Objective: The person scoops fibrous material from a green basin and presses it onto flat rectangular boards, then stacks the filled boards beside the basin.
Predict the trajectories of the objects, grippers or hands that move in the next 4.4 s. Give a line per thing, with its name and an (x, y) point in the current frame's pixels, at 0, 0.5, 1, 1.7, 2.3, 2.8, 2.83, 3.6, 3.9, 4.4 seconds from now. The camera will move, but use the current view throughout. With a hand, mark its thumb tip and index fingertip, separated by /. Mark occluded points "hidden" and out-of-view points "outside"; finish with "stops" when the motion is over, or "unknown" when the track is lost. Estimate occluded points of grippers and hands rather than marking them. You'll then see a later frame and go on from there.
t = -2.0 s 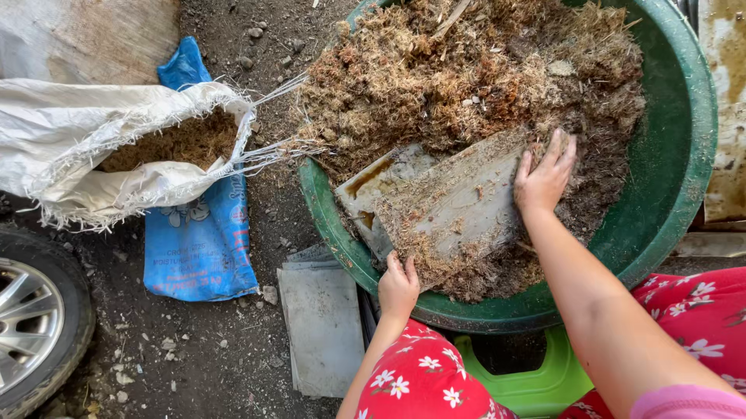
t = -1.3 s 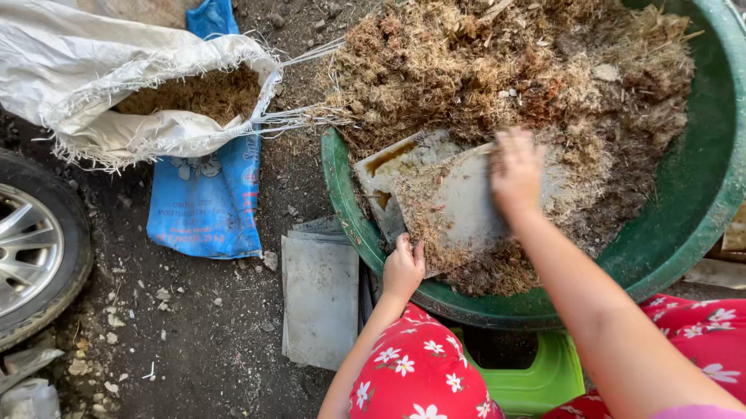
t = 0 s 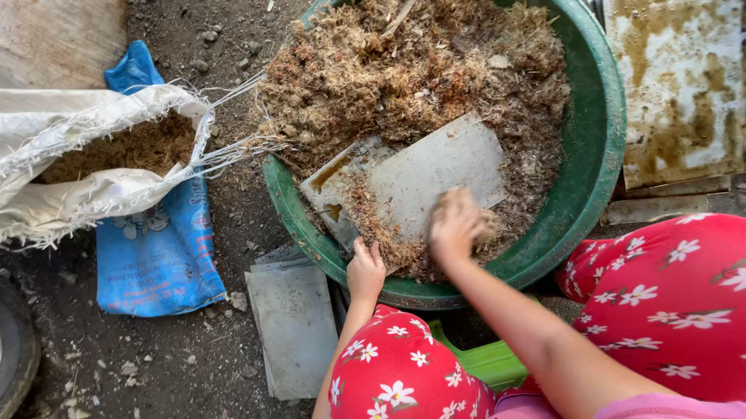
wad of brown fibers: (450, 209) (515, 169) (523, 176) (367, 190) (353, 192) (364, 210) (369, 206) (477, 172) (429, 191) (418, 225)
left hand: (375, 244)/(361, 240) (376, 253)/(363, 249) (381, 245)/(368, 240) (397, 251)/(369, 241) (392, 252)/(368, 240) (390, 250)/(367, 240) (390, 251)/(366, 240) (380, 241)/(363, 233) (354, 239)/(365, 241) (357, 238)/(372, 238)
right hand: (440, 213)/(454, 188) (488, 171)/(497, 147) (506, 169)/(523, 157) (373, 200)/(364, 177) (361, 203)/(349, 188) (367, 212)/(354, 194) (378, 202)/(364, 186) (456, 177)/(469, 153) (418, 196)/(430, 169) (431, 242)/(408, 229)

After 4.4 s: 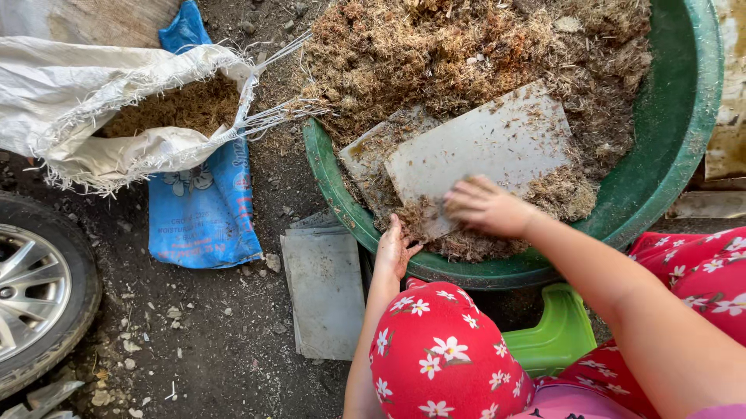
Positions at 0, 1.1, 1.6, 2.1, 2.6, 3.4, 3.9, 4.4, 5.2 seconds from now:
grey rectangular board: (478, 157) (472, 164) (464, 171) (449, 116) (546, 2) (474, 118) (466, 139) (459, 136) (448, 150)
wad of brown fibers: (457, 203) (503, 165) (555, 118) (597, 109) (593, 110) (558, 129) (591, 107) (426, 186) (467, 157)
left hand: (392, 211)/(407, 212) (389, 208)/(395, 210) (408, 205)/(399, 204) (375, 146)/(363, 132) (422, 53)/(444, 28) (431, 200)/(410, 182) (398, 208)/(387, 193) (401, 212)/(389, 201) (412, 230)/(389, 218)
right hand: (469, 221)/(446, 205) (467, 176)/(500, 152) (526, 124)/(533, 95) (563, 99)/(589, 68) (547, 118)/(589, 81) (539, 144)/(565, 109) (578, 128)/(592, 107) (413, 211)/(415, 175) (457, 158)/(467, 137)

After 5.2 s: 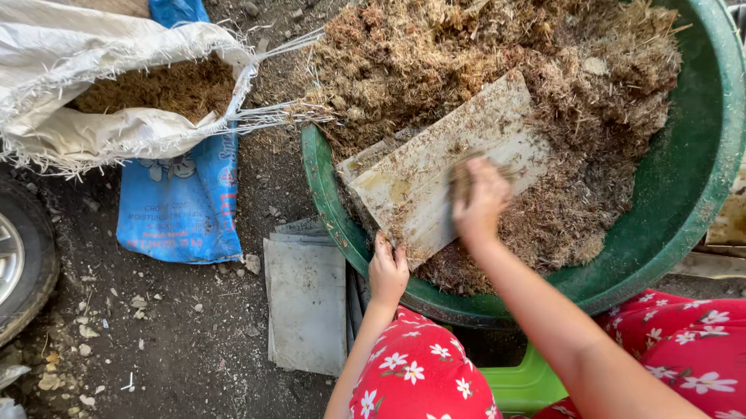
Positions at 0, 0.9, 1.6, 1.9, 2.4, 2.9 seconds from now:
grey rectangular board: (449, 169) (459, 166) (462, 176) (451, 177) (454, 161) (461, 174)
wad of brown fibers: (469, 180) (389, 209) (408, 172) (540, 92) (418, 212) (530, 171)
right hand: (458, 180)/(471, 160) (393, 203)/(386, 192) (414, 173)/(408, 163) (522, 100)/(522, 96) (416, 207)/(416, 201) (522, 172)/(529, 170)

